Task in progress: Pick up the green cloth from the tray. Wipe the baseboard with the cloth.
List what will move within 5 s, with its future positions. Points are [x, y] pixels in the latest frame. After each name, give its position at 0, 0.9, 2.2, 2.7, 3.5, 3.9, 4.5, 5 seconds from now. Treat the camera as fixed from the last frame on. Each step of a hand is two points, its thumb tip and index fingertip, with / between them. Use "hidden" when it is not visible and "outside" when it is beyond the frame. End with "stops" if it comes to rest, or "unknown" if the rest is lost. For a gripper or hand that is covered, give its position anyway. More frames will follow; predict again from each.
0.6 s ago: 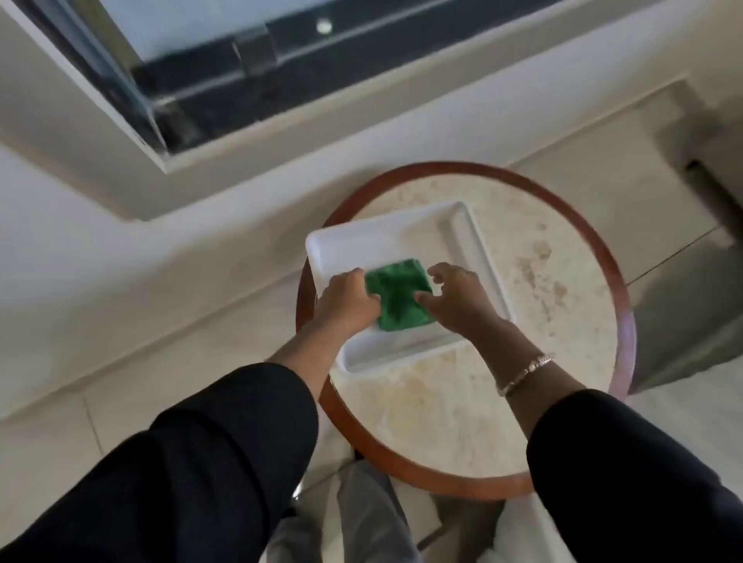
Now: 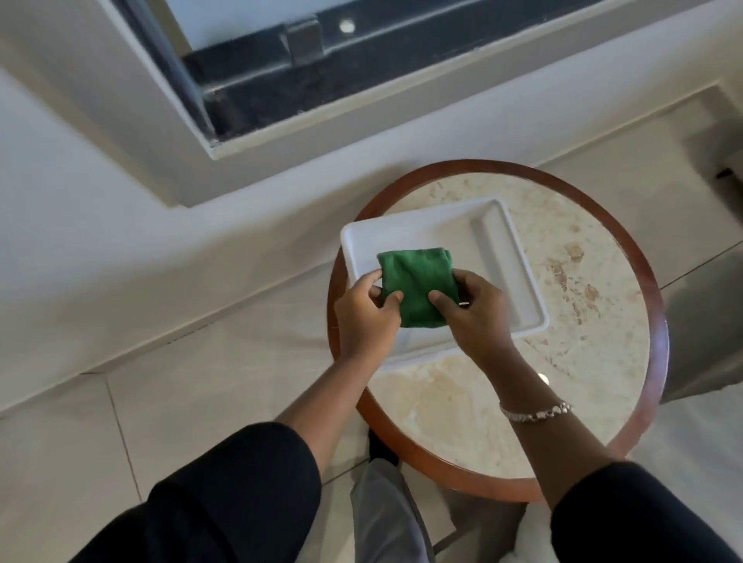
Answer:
folded green cloth: [418, 287] [188, 395] [231, 327] [209, 336] [234, 329] [179, 354] [179, 354] [227, 334]
left hand: [397, 291]/[387, 271] [171, 406]/[165, 394] [177, 379]/[155, 362] [168, 381]/[145, 365] [163, 384]/[138, 369] [163, 383]/[137, 368] [156, 388]/[130, 373] [155, 388]/[130, 374]
right hand: [435, 295]/[442, 278] [198, 394]/[201, 379] [222, 336]/[226, 324] [204, 345]/[201, 335] [225, 335]/[227, 324] [168, 364]/[167, 352] [167, 366]/[166, 351] [216, 343]/[216, 329]

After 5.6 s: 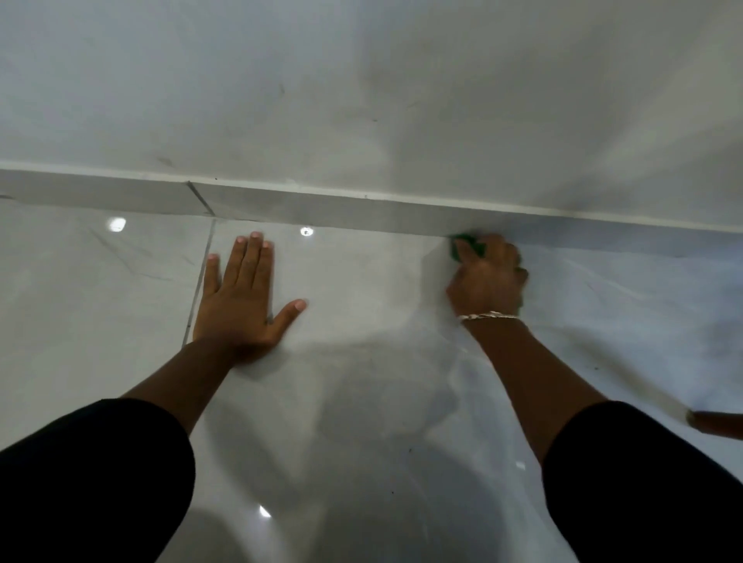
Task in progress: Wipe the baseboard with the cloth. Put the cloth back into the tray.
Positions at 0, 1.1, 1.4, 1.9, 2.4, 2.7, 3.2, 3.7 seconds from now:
folded green cloth: [481, 258] [389, 264] [452, 255] [370, 263] [485, 252] [423, 298] hidden hidden
left hand: [298, 300]/[264, 244] [297, 300]/[264, 242] [297, 301]/[266, 244] [304, 305]/[290, 246] [300, 333]/[267, 279] [330, 306]/[344, 318] unknown
right hand: [466, 276]/[459, 251] [356, 268]/[371, 240] [434, 272]/[428, 243] [335, 270]/[344, 239] [482, 271]/[472, 250] [419, 302]/[414, 267] unknown

